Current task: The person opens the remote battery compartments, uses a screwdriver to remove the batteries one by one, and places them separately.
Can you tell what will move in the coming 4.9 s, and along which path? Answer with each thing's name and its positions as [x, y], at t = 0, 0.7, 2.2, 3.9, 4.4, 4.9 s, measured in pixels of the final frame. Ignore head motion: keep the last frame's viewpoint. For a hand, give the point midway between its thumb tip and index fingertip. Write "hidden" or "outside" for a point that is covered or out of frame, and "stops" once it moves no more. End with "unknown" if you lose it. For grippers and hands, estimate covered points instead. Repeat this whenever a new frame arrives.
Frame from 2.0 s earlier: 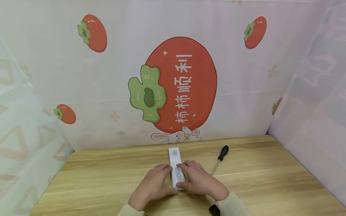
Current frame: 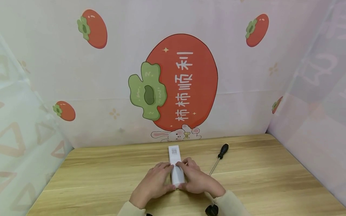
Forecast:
white battery cover: [178, 174] [178, 173] [178, 172] [200, 161] stops
right hand: [174, 177] [174, 177] [176, 170] [201, 157] stops

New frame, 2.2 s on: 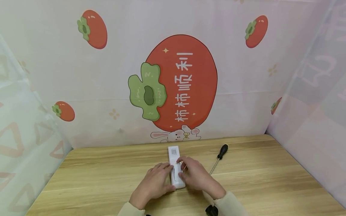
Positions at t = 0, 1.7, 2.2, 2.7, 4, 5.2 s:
white battery cover: [177, 173] [199, 161] stops
black and yellow screwdriver: [218, 160] [218, 160] [218, 160] [218, 160] [217, 161] [220, 170]
right hand: [175, 170] [201, 158] [201, 158] [201, 159] [215, 151] [223, 154]

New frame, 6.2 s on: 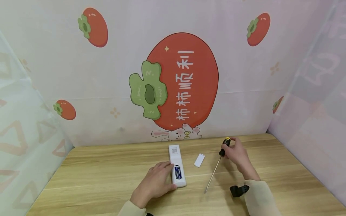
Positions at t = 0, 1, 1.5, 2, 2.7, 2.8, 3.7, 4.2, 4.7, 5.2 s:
black and yellow screwdriver: [220, 159] [216, 150] [212, 147] [206, 146] [200, 148] [200, 148] [193, 150] [188, 152] stops
right hand: [224, 142] [228, 132] [221, 130] [215, 128] [207, 131] [205, 131] [193, 137] [186, 138] stops

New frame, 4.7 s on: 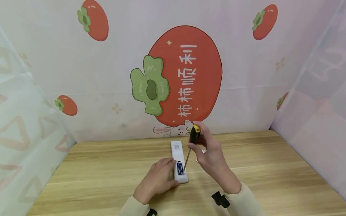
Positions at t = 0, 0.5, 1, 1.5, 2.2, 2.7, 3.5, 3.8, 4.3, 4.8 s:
black and yellow screwdriver: [190, 149] [191, 149] [191, 148] [187, 146] [184, 144] [187, 145] [187, 148] stops
right hand: [188, 135] [190, 135] [189, 135] [184, 132] [179, 128] [183, 130] [183, 135] [183, 136] [182, 137] [185, 135]

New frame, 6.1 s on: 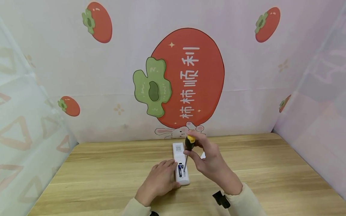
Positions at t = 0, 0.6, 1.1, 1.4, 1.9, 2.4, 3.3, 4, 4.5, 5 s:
blue AAA battery: [183, 172] [174, 177] stops
right hand: [183, 145] [185, 142] [188, 139] [189, 139] [188, 139] [187, 139] stops

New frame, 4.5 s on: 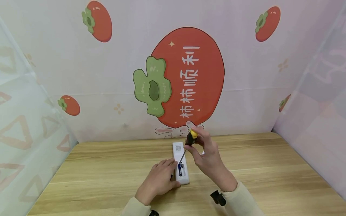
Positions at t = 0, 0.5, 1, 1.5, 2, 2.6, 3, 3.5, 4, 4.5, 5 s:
black and yellow screwdriver: [187, 148] [187, 148] [186, 149] [186, 149] [186, 149] [187, 148] [186, 147] [183, 152] [185, 148] [190, 144] [197, 140]
right hand: [186, 139] [185, 140] [184, 142] [184, 142] [184, 142] [185, 140] [185, 140] [179, 147] [184, 141] [191, 134] [203, 127]

